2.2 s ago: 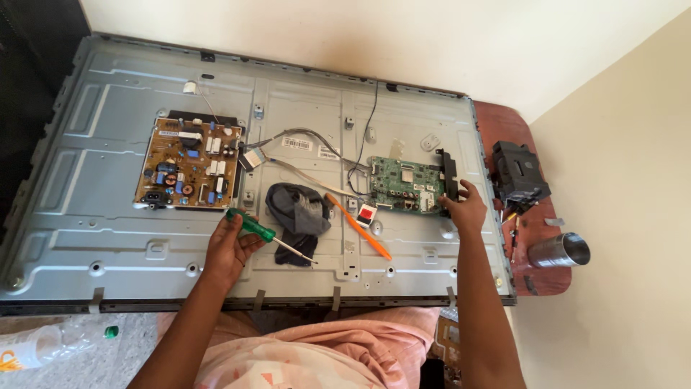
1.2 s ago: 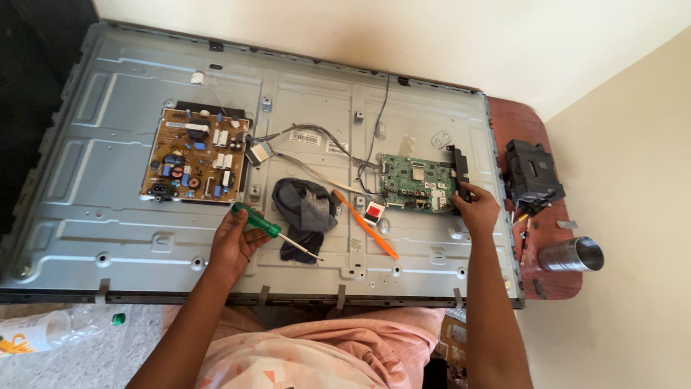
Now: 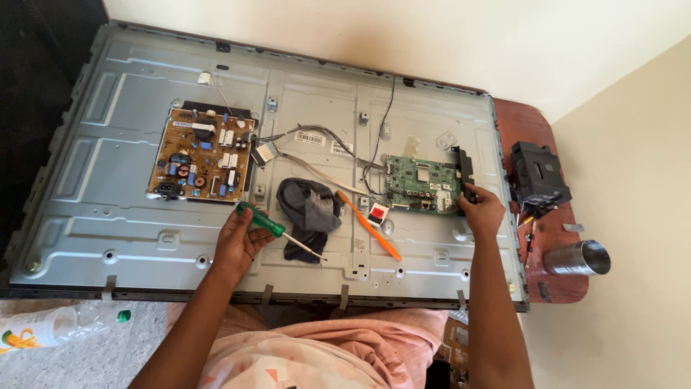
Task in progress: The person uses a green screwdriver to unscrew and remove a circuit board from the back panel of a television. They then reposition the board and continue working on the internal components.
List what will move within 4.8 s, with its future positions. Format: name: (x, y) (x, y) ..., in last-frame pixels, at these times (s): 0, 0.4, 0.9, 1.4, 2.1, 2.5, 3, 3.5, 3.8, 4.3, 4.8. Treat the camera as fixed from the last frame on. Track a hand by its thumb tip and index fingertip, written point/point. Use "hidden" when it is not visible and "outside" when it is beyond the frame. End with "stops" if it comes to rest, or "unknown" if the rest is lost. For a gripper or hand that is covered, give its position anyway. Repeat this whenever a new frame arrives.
right hand: (458, 198)/(470, 185) (458, 199)/(468, 185) (455, 196)/(469, 178) (413, 214)/(411, 188) stops

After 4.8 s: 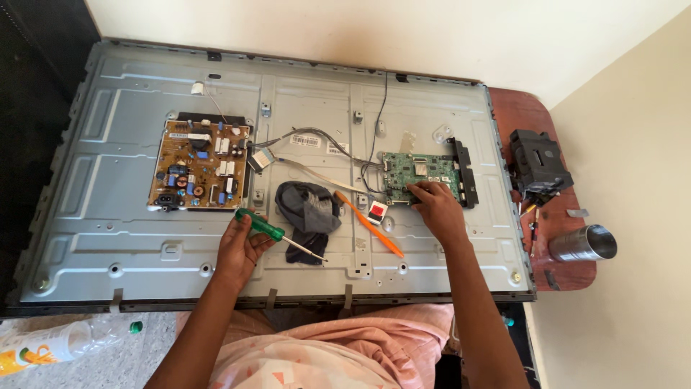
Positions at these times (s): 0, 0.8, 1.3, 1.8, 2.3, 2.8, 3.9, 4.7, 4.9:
green circuit board with black bracket: (426, 177) (427, 177) (426, 177) (426, 177) (422, 169) (423, 167) stops
right hand: (414, 208)/(408, 184) (414, 208)/(408, 183) (411, 212)/(409, 184) (411, 211)/(410, 181) (407, 200)/(403, 175) (407, 197)/(403, 172) (408, 197)/(405, 171) (408, 194)/(409, 164) (458, 183)/(457, 165)

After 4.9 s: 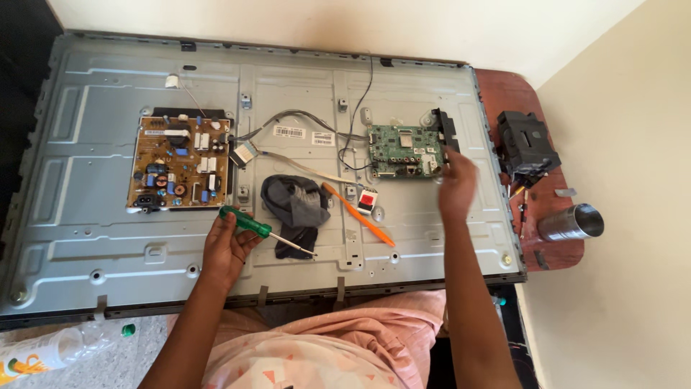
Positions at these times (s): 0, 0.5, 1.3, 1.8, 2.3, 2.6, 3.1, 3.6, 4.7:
right hand: (447, 169)/(446, 151) (474, 185)/(476, 172) (450, 178)/(457, 174) (450, 178)/(457, 174) (451, 174)/(456, 177) (451, 174)/(458, 177) (450, 176)/(455, 176) (443, 173)/(457, 176) (443, 165)/(450, 165)

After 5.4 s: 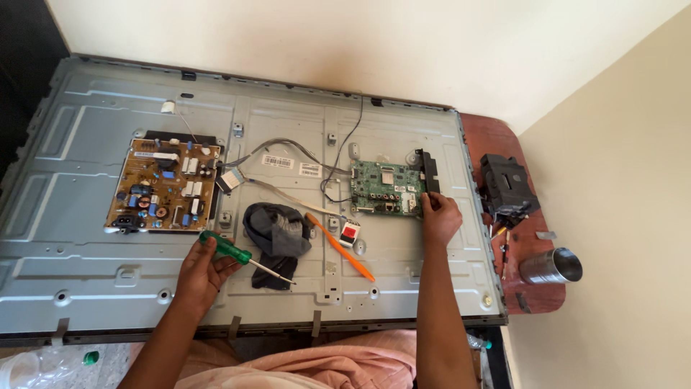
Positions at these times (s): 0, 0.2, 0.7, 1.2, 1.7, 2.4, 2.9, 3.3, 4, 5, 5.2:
right hand: (424, 195)/(433, 195) (439, 191)/(438, 193) (435, 207)/(440, 193) (431, 205)/(438, 191) (430, 204)/(437, 190) (453, 202)/(455, 192) (456, 201)/(454, 193) (452, 201)/(451, 193) (447, 200)/(448, 193) (438, 190)/(438, 186) (450, 190)/(449, 186)

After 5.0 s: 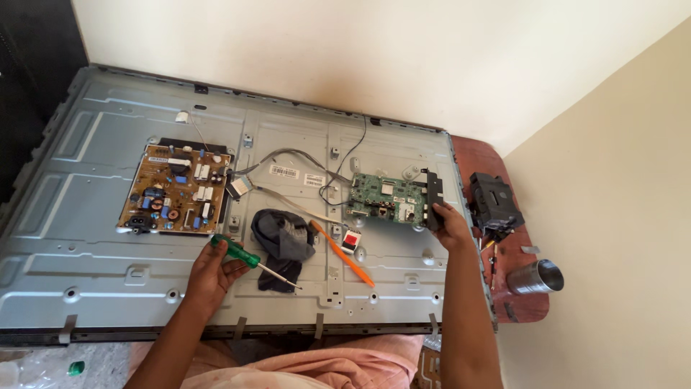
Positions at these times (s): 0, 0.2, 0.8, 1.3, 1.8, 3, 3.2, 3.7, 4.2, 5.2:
green circuit board with black bracket: (394, 199) (400, 193) (399, 188) (424, 231) (417, 186) (382, 184) (381, 183) (380, 178) (378, 181) (382, 161)
right hand: (435, 204)/(435, 200) (446, 204)/(445, 201) (431, 224)/(428, 221) (469, 259)/(473, 247) (474, 181)/(469, 176) (390, 155)/(392, 144) (395, 154)/(398, 140) (393, 222)/(407, 215) (395, 226)/(396, 218) (408, 194)/(411, 188)

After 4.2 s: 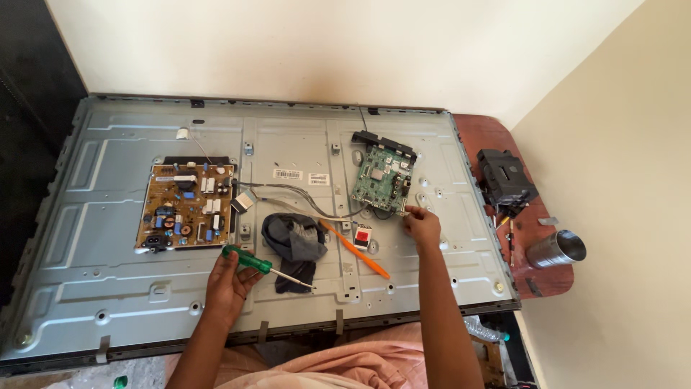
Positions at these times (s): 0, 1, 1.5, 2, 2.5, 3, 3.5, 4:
green circuit board with black bracket: (383, 173) (384, 153) (382, 152) (374, 146) (384, 166) (383, 174) stops
right hand: (405, 216)/(406, 208) (415, 183)/(418, 176) (403, 180)/(416, 182) (387, 168)/(406, 171) (400, 188)/(411, 182) (398, 197)/(414, 186) (398, 196)/(415, 183) (441, 189)/(441, 177)

